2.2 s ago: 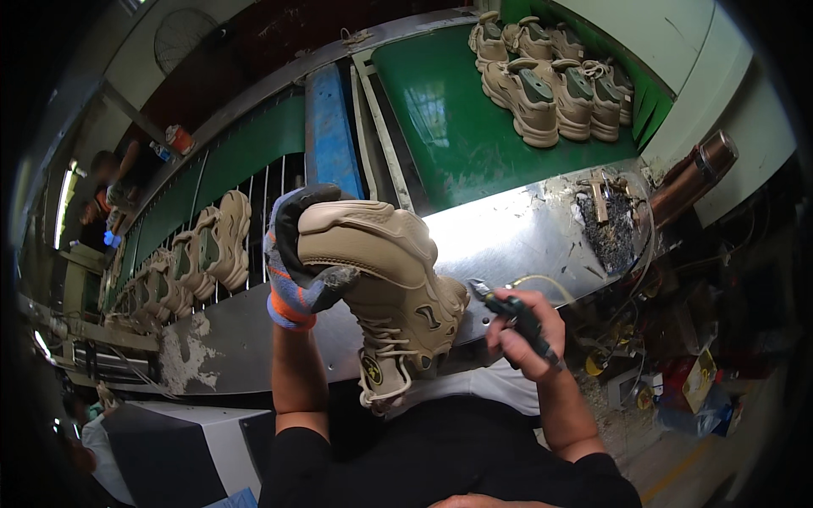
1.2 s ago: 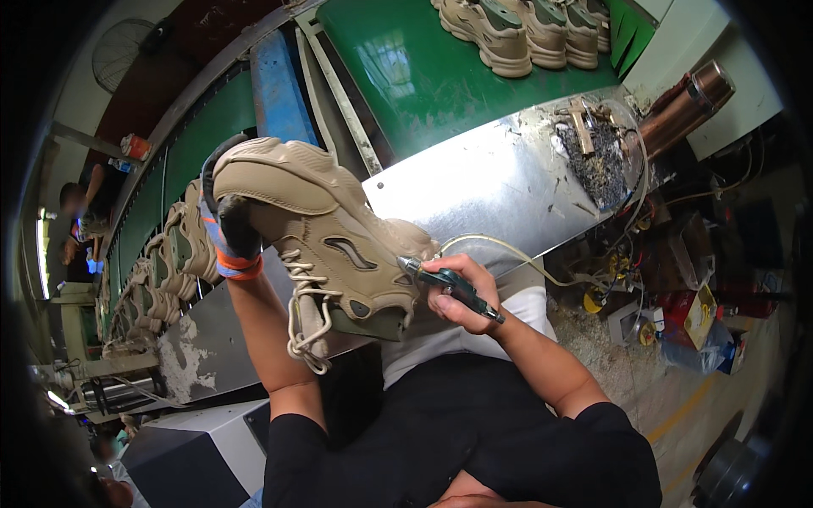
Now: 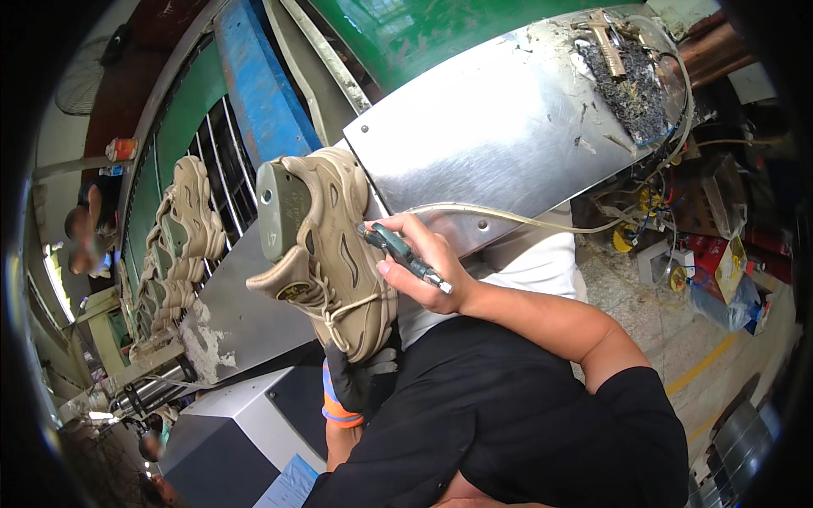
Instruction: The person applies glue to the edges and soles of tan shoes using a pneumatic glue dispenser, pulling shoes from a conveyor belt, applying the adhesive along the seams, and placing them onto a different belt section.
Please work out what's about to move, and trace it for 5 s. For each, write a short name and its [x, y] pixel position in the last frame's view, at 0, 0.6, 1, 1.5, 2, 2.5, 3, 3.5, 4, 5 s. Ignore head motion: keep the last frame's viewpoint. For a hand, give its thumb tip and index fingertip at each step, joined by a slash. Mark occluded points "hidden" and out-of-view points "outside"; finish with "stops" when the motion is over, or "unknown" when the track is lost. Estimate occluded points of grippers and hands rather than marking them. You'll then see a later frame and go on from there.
dark green pneumatic glue gun: [401, 253] [466, 263] [513, 249] [493, 273] [646, 136] [617, 115] [611, 121] [625, 123] [637, 119] [619, 111]
tan sneaker: [333, 251] [345, 222] [354, 221] [350, 221] [346, 220] [373, 190] outside outside stops
tan sneaker: [193, 207] [193, 207] [193, 207] [193, 207] [193, 207] [193, 207] [193, 207] [193, 207] [222, 183] [369, 184]
left hand: [326, 342]/[362, 323] [365, 295]/[425, 288] [418, 247]/[489, 247] [438, 212]/[494, 220] [258, 299]/[233, 260] [368, 273]/[314, 238] outside [343, 78]/[312, 49] [202, 226]/[200, 225] [290, 116]/[295, 106]
right hand: [387, 265]/[378, 229] [453, 281]/[439, 250] [492, 268]/[478, 228] [479, 279]/[477, 234] [642, 132]/[642, 109] [607, 110]/[604, 85] [599, 119]/[598, 91] [615, 113]/[616, 85] [627, 106]/[628, 79] [609, 104]/[608, 77]

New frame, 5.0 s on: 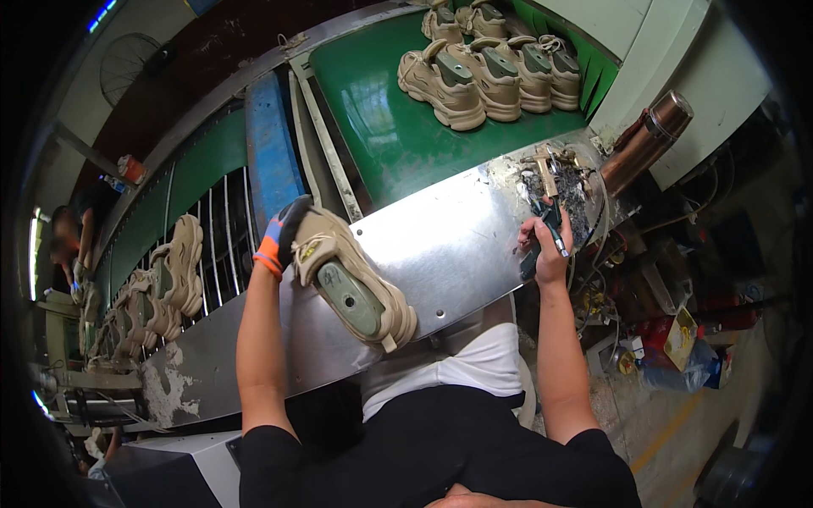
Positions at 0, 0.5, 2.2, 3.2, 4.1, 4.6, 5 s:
dark green pneumatic glue gun: [549, 226] [521, 263] [415, 309] [372, 315] [446, 327] [426, 328] [509, 332]
tan sneaker: [352, 279] [318, 288] [295, 299] [316, 307] [335, 298] [326, 304] [352, 276]
left hand: [302, 209]/[306, 202] [295, 282]/[264, 183] [194, 294]/[215, 264] [302, 377]/[333, 369] [374, 308]/[436, 314] [417, 334]/[414, 303] [241, 352]/[224, 325]
right hand: [541, 222]/[543, 200] [513, 258]/[513, 238] [404, 323]/[390, 297] [359, 327]/[356, 306] [428, 337]/[422, 310] [416, 343]/[412, 309] [489, 452]/[493, 311]

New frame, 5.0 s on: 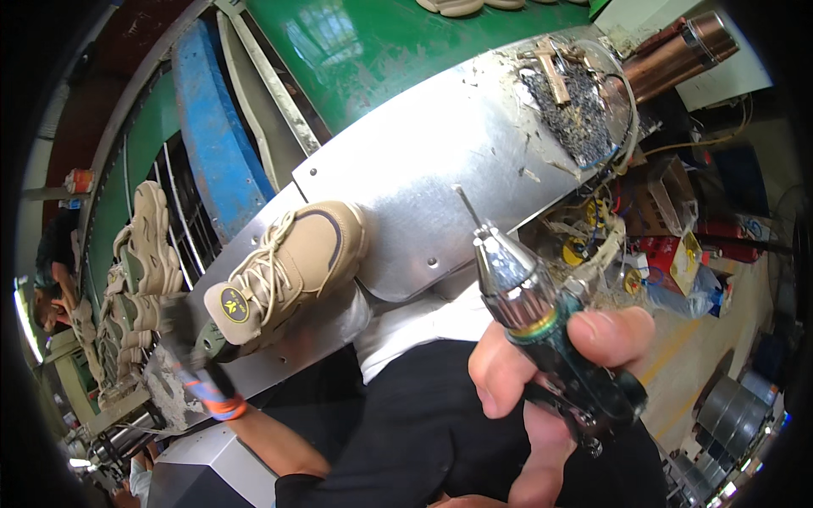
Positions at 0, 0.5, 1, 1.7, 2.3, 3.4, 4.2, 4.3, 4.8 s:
dark green pneumatic glue gun: [559, 343] [572, 277] [562, 176] [585, 180] [570, 160] [551, 149] [296, 212] [329, 214] [380, 265]
tan sneaker: [286, 273] [324, 221] [330, 9] outside stops
tan sneaker: [152, 239] [152, 239] [152, 239] [152, 239] [171, 220] [268, 301] [226, 281] [218, 266] [229, 248]
left hand: [213, 350]/[188, 323] [300, 332]/[248, 307] outside [307, 36]/[292, 15] [184, 252]/[168, 244] [208, 270]/[149, 230] [188, 240]/[127, 148] [175, 224]/[129, 138] [123, 218]/[129, 155]
right hand: [522, 497]/[542, 326] [534, 380]/[547, 236] [551, 171]/[558, 135] [570, 170]/[580, 140] [559, 154]/[567, 120] [548, 143]/[561, 123] [281, 268]/[199, 195] [312, 247]/[251, 181] [375, 282]/[351, 246]

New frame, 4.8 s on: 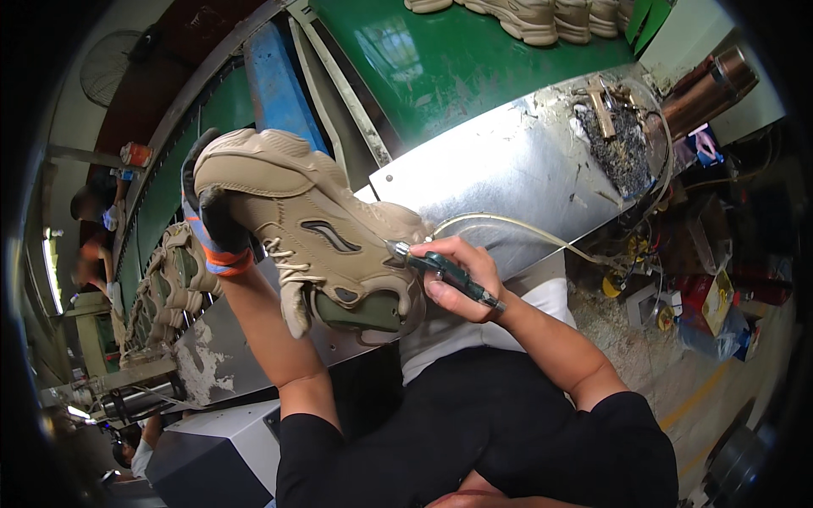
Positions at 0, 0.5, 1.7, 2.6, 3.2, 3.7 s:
dark green pneumatic glue gun: [441, 269] [436, 257] [454, 287] [462, 285] [486, 193] [486, 193]
tan sneaker: [311, 231] [310, 256] [348, 255] [350, 254] [358, 260] [417, 41]
left hand: [210, 185]/[215, 134] [228, 256]/[233, 231] [361, 320]/[414, 313] [424, 244]/[460, 240] [312, 339]/[281, 313] [441, 29]/[393, 12]
right hand: [436, 282]/[419, 247] [427, 268]/[412, 238] [440, 301]/[428, 271] [456, 291]/[452, 250] [589, 206]/[588, 167] [705, 153]/[714, 159]

